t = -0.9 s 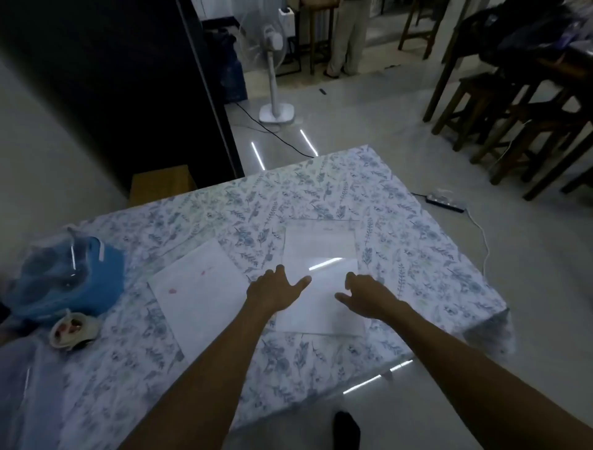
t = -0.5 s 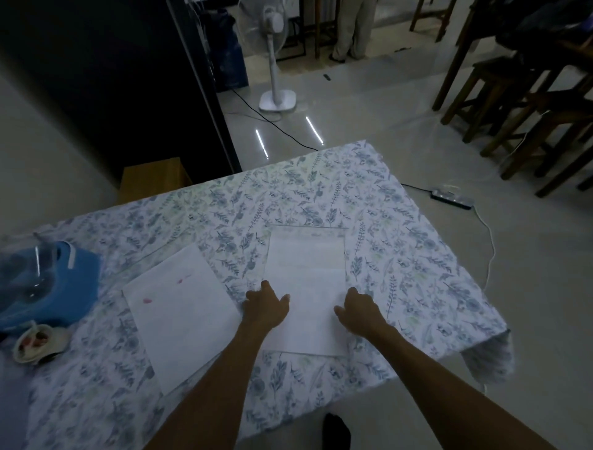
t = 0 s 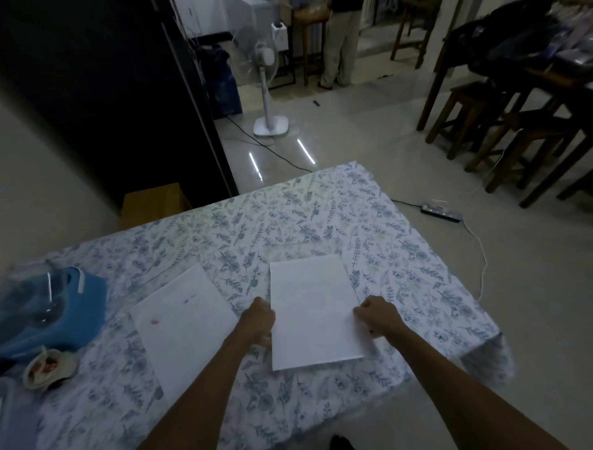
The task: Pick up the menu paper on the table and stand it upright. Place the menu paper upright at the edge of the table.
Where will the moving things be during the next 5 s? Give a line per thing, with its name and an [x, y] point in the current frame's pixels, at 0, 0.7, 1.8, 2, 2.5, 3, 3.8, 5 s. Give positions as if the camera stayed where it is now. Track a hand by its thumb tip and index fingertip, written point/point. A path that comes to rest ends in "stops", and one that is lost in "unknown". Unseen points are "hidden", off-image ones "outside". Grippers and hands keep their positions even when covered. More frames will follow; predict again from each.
Thai food menu in clear stand: [314, 309] [298, 273] [302, 253] [312, 218] [328, 135] [326, 144] [330, 141] [330, 141]
left hand: [276, 312]/[270, 309] [256, 264]/[254, 271] [275, 275]/[271, 272] [287, 235]/[285, 233] [315, 158]/[308, 160] [315, 164]/[307, 165] [305, 162]/[293, 161] [171, 366]/[151, 371]
right hand: [359, 310]/[362, 317] [351, 268]/[366, 257] [340, 272]/[339, 268] [350, 231]/[346, 228] [359, 148]/[361, 150] [356, 160]/[362, 162] [357, 164]/[361, 156] [229, 330]/[239, 314]

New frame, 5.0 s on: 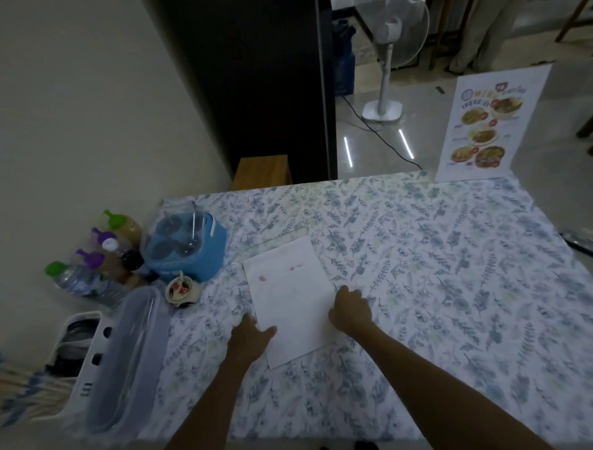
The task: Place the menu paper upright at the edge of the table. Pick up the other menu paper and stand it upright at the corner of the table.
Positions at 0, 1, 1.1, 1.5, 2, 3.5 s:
Chinese food menu in clear stand: [290, 299] [303, 276] [298, 274] [296, 261] [294, 259] [174, 183]
left hand: [276, 324]/[257, 321] [239, 285]/[244, 286] [233, 273]/[236, 278] [249, 254]/[245, 249] [265, 282]/[259, 273] [129, 171]/[130, 175]
right hand: [332, 309]/[343, 296] [363, 260]/[362, 260] [355, 251]/[356, 252] [340, 229]/[343, 231] [333, 247]/[333, 249] [187, 174]/[187, 170]

